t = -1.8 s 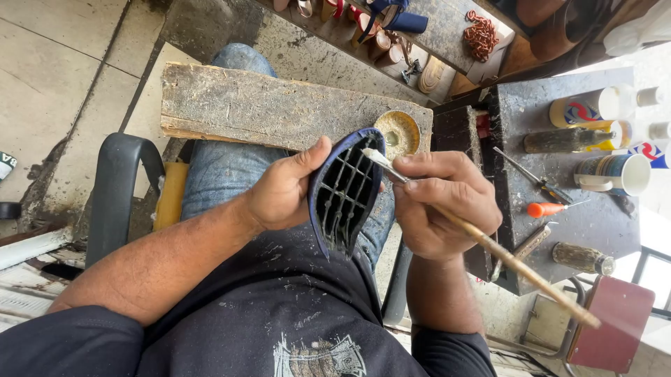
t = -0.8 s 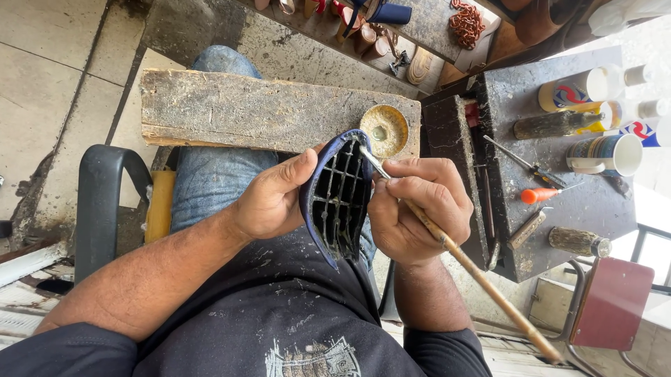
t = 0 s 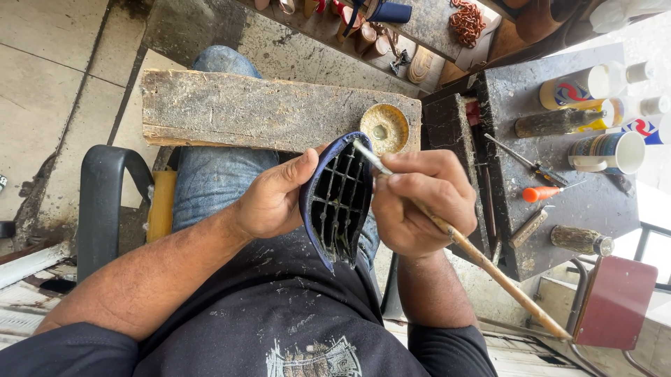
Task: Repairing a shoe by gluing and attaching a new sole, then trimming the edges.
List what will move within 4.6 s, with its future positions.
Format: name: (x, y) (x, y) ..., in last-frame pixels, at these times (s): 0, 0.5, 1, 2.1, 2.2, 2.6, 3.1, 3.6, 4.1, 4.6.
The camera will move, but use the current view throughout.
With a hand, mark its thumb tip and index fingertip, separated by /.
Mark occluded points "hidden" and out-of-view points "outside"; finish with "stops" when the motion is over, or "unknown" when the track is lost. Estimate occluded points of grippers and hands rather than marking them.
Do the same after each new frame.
blue-edged shoe sole with black grid: (338, 199) (341, 202) (340, 198) (335, 191) (333, 191) (334, 194) (333, 196) (333, 191) (332, 196) (302, 178)
long wooden-handled brush: (461, 240) (458, 241) (454, 242) (476, 234) (485, 237) (469, 223) (450, 226) (472, 219) (457, 211) (463, 150)
left hand: (315, 155)/(356, 150) (322, 154)/(359, 151) (317, 155)/(354, 150) (312, 152)/(353, 143) (311, 153)/(352, 143) (312, 157)/(350, 143) (311, 162)/(348, 148) (308, 159)/(352, 146) (308, 160)/(346, 143) (278, 133)/(328, 142)
right hand: (386, 174)/(388, 184) (380, 174)/(384, 186) (382, 165)/(379, 182) (390, 161)/(386, 179) (387, 172)/(380, 188) (381, 159)/(386, 171) (365, 165)/(370, 181) (381, 156)/(387, 171) (376, 164)/(376, 174) (417, 136)/(420, 137)

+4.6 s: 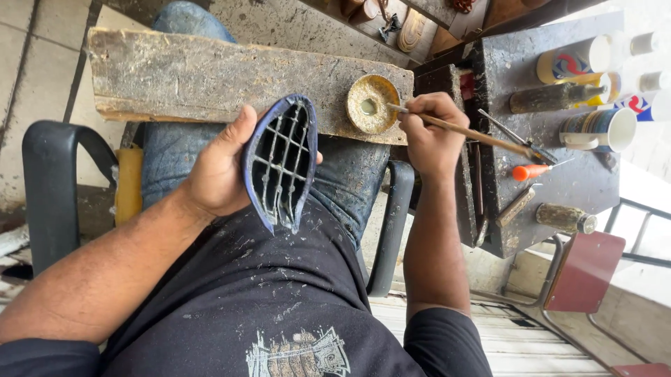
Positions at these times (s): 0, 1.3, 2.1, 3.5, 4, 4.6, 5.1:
blue-edged shoe sole with black grid: (281, 162) (309, 174) (316, 185) (311, 173) (303, 168) (311, 177) (233, 83)
long wooden-handled brush: (457, 129) (462, 204) (439, 221) (481, 210) (487, 207) (447, 210) (431, 121)
left hand: (251, 111)/(311, 121) (277, 107)/(337, 141) (304, 121)/(355, 120) (288, 130)/(330, 117) (276, 126)/(325, 123) (290, 125)/(332, 126) (180, 22)/(265, 50)
right hand: (408, 112)/(412, 113) (371, 166)/(387, 173) (353, 152)/(366, 160) (375, 139)/(383, 153) (364, 161)/(369, 169) (341, 158)/(349, 177) (388, 107)/(385, 101)

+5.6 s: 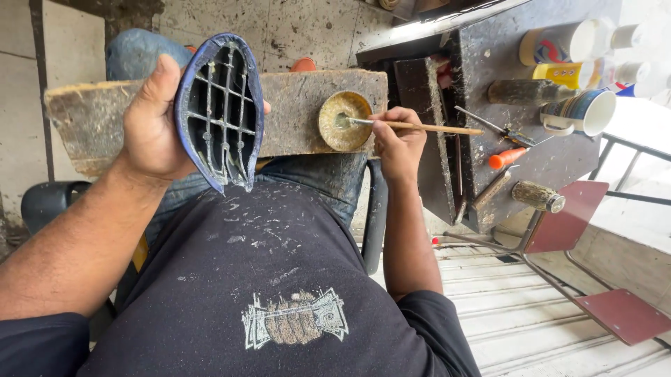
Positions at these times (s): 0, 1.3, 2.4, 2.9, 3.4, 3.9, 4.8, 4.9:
blue-edged shoe sole with black grid: (221, 112) (318, 110) (320, 109) (320, 112) (317, 110) (308, 100) (305, 107) (307, 110)
long wooden-handled brush: (413, 126) (441, 165) (442, 156) (483, 149) (495, 147) (499, 144) (477, 145) (471, 135)
left hand: (163, 59)/(247, 66) (297, 47)/(321, 69) (301, 44)/(342, 72) (292, 46)/(344, 72) (292, 51)/(340, 60) (280, 37)/(327, 28) (275, 52)/(325, 38) (278, 52)/(324, 39)
right hand: (375, 122)/(388, 119) (325, 116)/(340, 126) (331, 91)/(355, 97) (386, 57)/(403, 72) (390, 60)/(408, 77) (378, 70)/(389, 89) (361, 62)/(373, 83) (364, 55)/(380, 71)

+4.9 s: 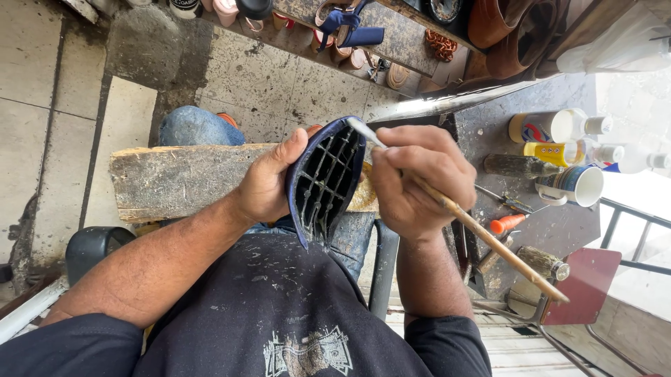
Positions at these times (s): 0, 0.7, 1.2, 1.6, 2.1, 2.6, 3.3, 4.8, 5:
blue-edged shoe sole with black grid: (326, 180) (329, 180) (328, 183) (329, 181) (328, 179) (277, 151) (269, 147) (326, 172) (328, 171)
long wooden-handled brush: (457, 210) (438, 216) (441, 222) (434, 225) (424, 250) (397, 197) (413, 193) (414, 227) (418, 225)
left hand: (307, 136)/(342, 127) (308, 139)/(336, 155) (311, 133)/(335, 152) (311, 136)/(338, 153) (310, 132)/(347, 144) (248, 113)/(300, 120) (240, 102)/(298, 115) (314, 114)/(353, 149) (312, 114)/(355, 144)
right hand: (373, 147)/(385, 159) (352, 163)/(362, 178) (358, 155)/(366, 172) (339, 178)/(347, 193) (323, 237)/(324, 246) (365, 186)/(363, 185) (400, 187)/(403, 191) (329, 185)/(345, 194) (328, 188)/(343, 197)

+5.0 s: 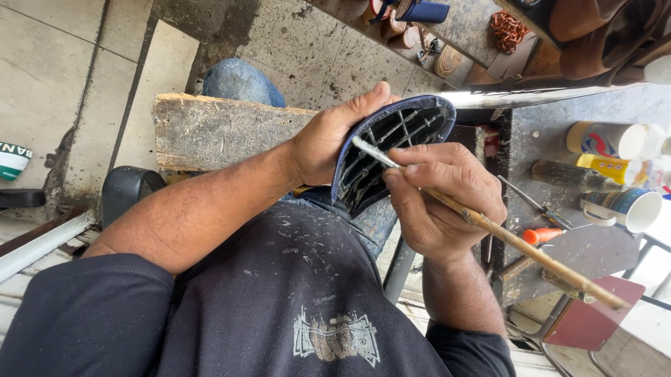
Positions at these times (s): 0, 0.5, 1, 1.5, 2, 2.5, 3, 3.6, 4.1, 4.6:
blue-edged shoe sole with black grid: (389, 150) (393, 147) (391, 152) (389, 153) (388, 155) (388, 160) (388, 161) (386, 162) (335, 114) (331, 120)
long wooden-handled brush: (488, 223) (491, 232) (491, 253) (491, 247) (472, 249) (479, 238) (480, 243) (495, 234) (452, 186) (444, 178)
left hand: (385, 84)/(424, 125) (387, 82)/(425, 122) (386, 87)/(423, 122) (379, 89)/(430, 117) (384, 91)/(414, 130) (386, 97)/(419, 132) (385, 98)/(410, 136) (380, 101)/(424, 120) (315, 56)/(366, 64) (313, 65)/(358, 70)
right hand: (391, 167)/(407, 179) (383, 199)/(398, 202) (383, 195)/(397, 204) (384, 205)/(394, 209) (392, 178)/(399, 191) (395, 172)/(401, 182) (391, 183)/(394, 191) (439, 148)/(445, 169) (412, 176)/(410, 172) (407, 168)/(407, 165)

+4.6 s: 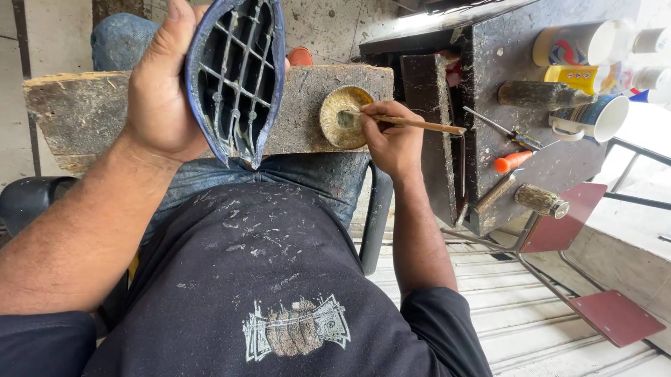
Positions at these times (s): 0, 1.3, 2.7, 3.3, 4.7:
blue-edged shoe sole with black grid: (236, 80) (321, 116) (307, 106) (296, 96) (281, 87)
long wooden-handled brush: (406, 121) (503, 117) (468, 195) (498, 181) (506, 155)
left hand: (177, 2)/outside (289, 36)/(351, 56) (267, 31)/(338, 39) (251, 29)/(323, 36) (232, 10)/(307, 52)
right hand: (363, 116)/(362, 113) (397, 91)/(425, 93) (345, 157)/(352, 166) (376, 174)/(373, 179) (488, 165)/(494, 161)

